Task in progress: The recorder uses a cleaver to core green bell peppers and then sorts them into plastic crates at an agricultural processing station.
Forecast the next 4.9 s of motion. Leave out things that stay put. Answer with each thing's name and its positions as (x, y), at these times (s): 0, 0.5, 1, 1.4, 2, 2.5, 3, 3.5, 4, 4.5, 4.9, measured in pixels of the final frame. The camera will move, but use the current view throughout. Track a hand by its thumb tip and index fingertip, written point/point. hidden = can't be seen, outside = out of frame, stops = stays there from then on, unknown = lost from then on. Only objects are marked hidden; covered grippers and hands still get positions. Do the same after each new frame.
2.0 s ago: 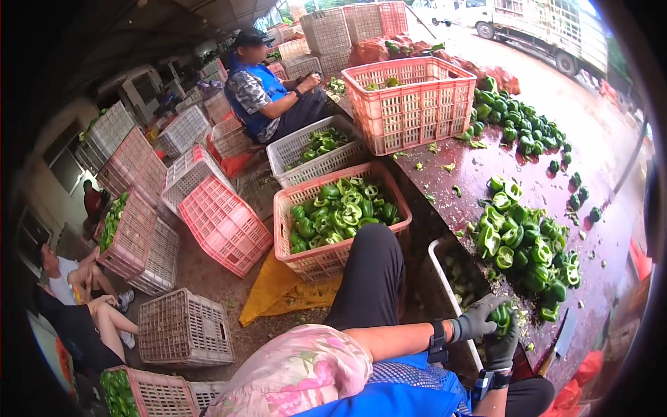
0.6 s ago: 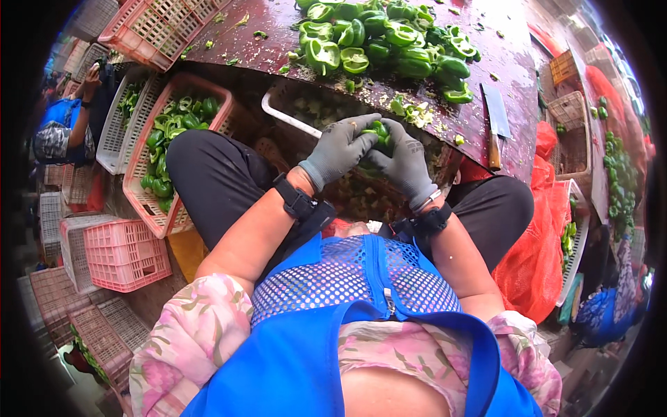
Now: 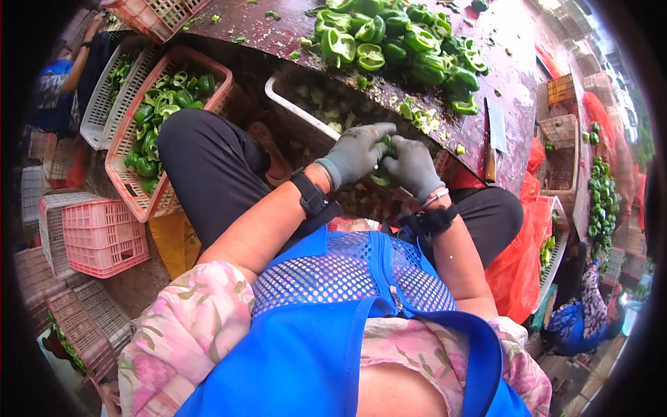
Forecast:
green bell pepper piece: (387, 147) (306, 55) hidden hidden hidden hidden hidden hidden hidden hidden hidden
green bell pepper piece: hidden hidden (364, 68) (370, 92) (365, 111) (386, 125) (391, 97) hidden hidden hidden hidden
green bell pepper piece: hidden hidden (335, 46) (335, 46) (335, 46) (335, 46) (335, 46) (332, 43) (337, 94) (358, 107) hidden
left hand: (386, 146)/(394, 130) (352, 118)/(352, 96) (346, 80)/(348, 78) (367, 92)/(370, 81) (358, 101)/(366, 106) (386, 130)/(390, 100) (360, 105)/(349, 85) (201, 89)/(224, 74) (324, 74)/(336, 74) (364, 104)/(359, 92) (186, 86)/(215, 74)
right hand: (386, 156)/(389, 150) (349, 38)/(355, 25) (379, 76)/(377, 75) (380, 100)/(382, 83) (371, 117)/(370, 104) (390, 112)/(383, 115) (395, 78)/(385, 84) (322, 58)/(338, 39) (339, 102)/(337, 85) (366, 109)/(356, 107) (453, 112)/(454, 95)

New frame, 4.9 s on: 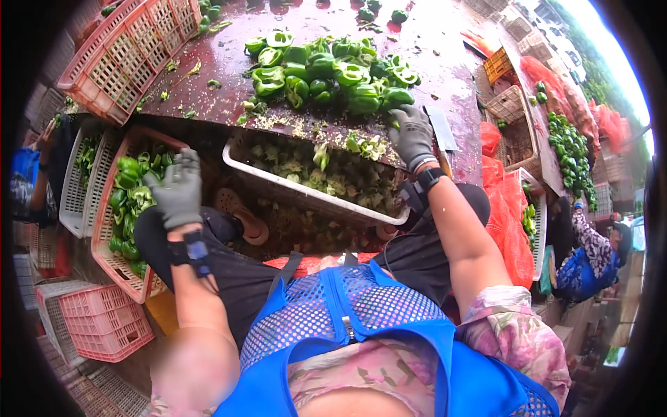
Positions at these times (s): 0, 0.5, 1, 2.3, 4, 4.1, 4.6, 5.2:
green bell pepper piece: (398, 118) (334, 165) hidden hidden hidden hidden hidden hidden
green bell pepper piece: (397, 98) (397, 98) (405, 106) (345, 174) hidden hidden hidden hidden
green bell pepper piece: (268, 80) (268, 80) (268, 80) (268, 80) (268, 80) (268, 80) (278, 77) (313, 138)
left hand: (153, 168)/(177, 151) (322, 155)/(330, 147) (261, 145)/(270, 140) (347, 183)/(348, 152) (289, 124)/(288, 117) (288, 126)/(286, 118) (189, 137)/(199, 132) (293, 131)/(294, 113)
right hand: (398, 131)/(395, 115) (352, 168)/(349, 142) (397, 118)/(404, 97) (347, 187)/(339, 172) (303, 105)/(303, 100) (295, 117)/(293, 111) (286, 86)/(284, 82) (317, 105)/(302, 108)

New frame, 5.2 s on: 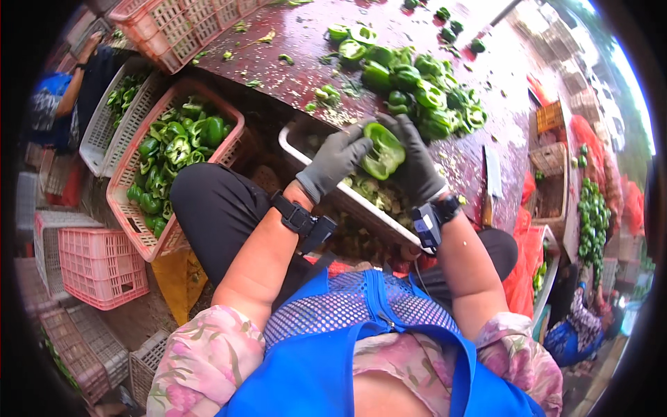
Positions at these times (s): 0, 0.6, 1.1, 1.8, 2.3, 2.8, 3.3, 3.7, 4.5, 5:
green bell pepper piece: (381, 151) (384, 179) (367, 163) (345, 143) (332, 132) hidden hidden hidden hidden hidden
green bell pepper piece: hidden hidden hidden hidden hidden hidden (395, 112) (299, 97) hidden hidden
green bell pepper piece: hidden hidden hidden hidden hidden hidden hidden (425, 106) (394, 160) (401, 164)
left hand: (364, 138)/(367, 119) (382, 193)/(384, 168) (357, 150)/(363, 145) (346, 143)/(353, 135) (321, 129)/(325, 120) (335, 146)/(331, 130) (378, 138)/(367, 112) (292, 116)/(294, 102) (393, 174)/(390, 130) (273, 120)/(242, 81)
right hand: (396, 121)/(377, 117) (389, 155)/(384, 143) (373, 158)/(375, 145) (350, 153)/(343, 134) (343, 128)/(337, 128) (345, 79)/(361, 39) (411, 123)/(405, 104) (406, 127)/(412, 99) (407, 161)/(400, 136) (409, 158)/(389, 145)

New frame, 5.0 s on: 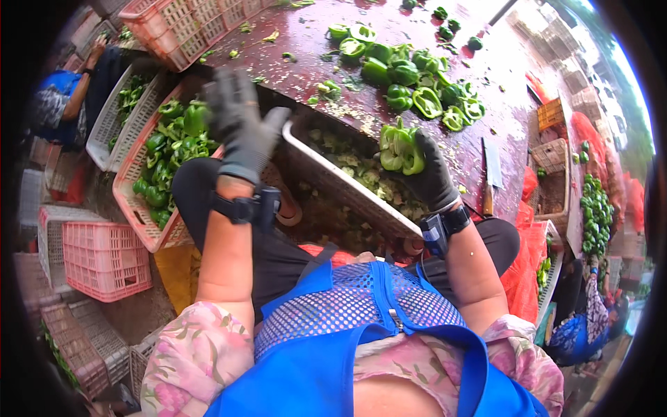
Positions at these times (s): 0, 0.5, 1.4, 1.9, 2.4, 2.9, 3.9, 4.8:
green bell pepper piece: (401, 149) (382, 192) (373, 214) (376, 187) (351, 139) hidden hidden hidden
green bell pepper piece: (399, 98) (399, 98) (399, 98) (399, 98) (399, 98) (400, 93) (378, 142) (382, 131)
left hand: (278, 109)/(250, 71) (369, 179)/(378, 164) (377, 178)/(375, 171) (363, 159)/(371, 155) (321, 136)/(317, 127) (355, 144)/(354, 133) (377, 152)/(376, 132) (375, 143)/(372, 138)
right hand: (409, 142)/(390, 132) (379, 166)/(365, 169) (381, 193)/(372, 190) (369, 181)/(366, 175) (351, 109)/(341, 109) (388, 101)/(395, 84) (391, 134)/(385, 128) (378, 134)/(387, 126)

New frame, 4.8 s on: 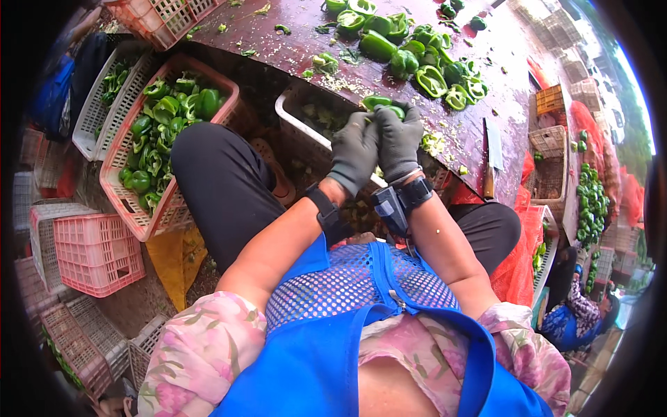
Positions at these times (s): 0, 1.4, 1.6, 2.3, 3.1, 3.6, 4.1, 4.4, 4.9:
green bell pepper piece: (403, 64) (383, 105) (380, 111) (380, 133) (366, 73) hidden hidden hidden hidden
large green bell pepper piece: (377, 46) (377, 46) (377, 46) (377, 46) (377, 46) (377, 46) (362, 55) (383, 64) (401, 138)
left hand: (374, 119)/(372, 114) (395, 115)/(377, 82) (366, 99)/(367, 82) (366, 141)/(376, 116) (341, 126)/(337, 113) (365, 127)/(363, 122) (370, 130)/(370, 124) (358, 115)/(353, 96) (377, 146)/(388, 123)
right hand: (378, 110)/(387, 102) (386, 94)/(377, 93) (410, 98)/(393, 96) (371, 130)/(370, 117) (357, 70)/(353, 61) (421, 90)/(435, 82) (373, 60)/(366, 48) (381, 72)/(375, 61) (408, 133)/(383, 130)

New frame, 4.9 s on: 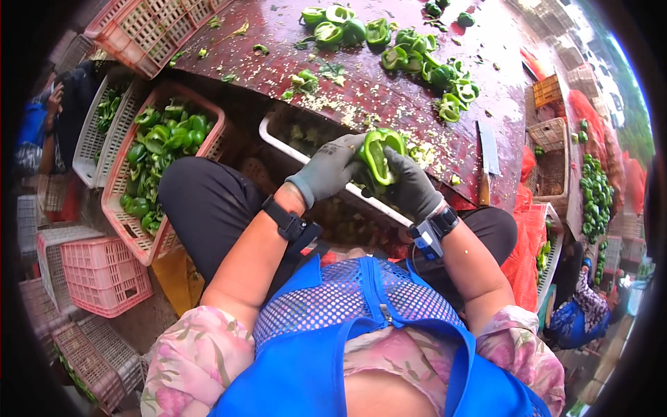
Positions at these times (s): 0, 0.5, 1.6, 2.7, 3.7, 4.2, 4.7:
large green bell pepper piece: (381, 156) (363, 168) (253, 66) hidden hidden hidden hidden
small green bell pepper piece: hidden hidden hidden (483, 146) (467, 131) (461, 136) (121, 167)
thin green bell pepper slice: hidden hidden hidden (471, 103) (471, 103) (457, 113) (163, 110)
left hand: (361, 163)/(371, 138) (347, 169)/(349, 161) (340, 163)/(338, 153) (370, 158)/(374, 143) (373, 193)/(379, 177) (385, 160)/(388, 153) (159, 139)/(213, 93)
right hand: (389, 149)/(365, 147) (369, 164)/(356, 163) (266, 103)/(250, 85) (376, 145)/(370, 134) (456, 133)/(463, 120) (456, 127)/(457, 117) (217, 136)/(204, 108)

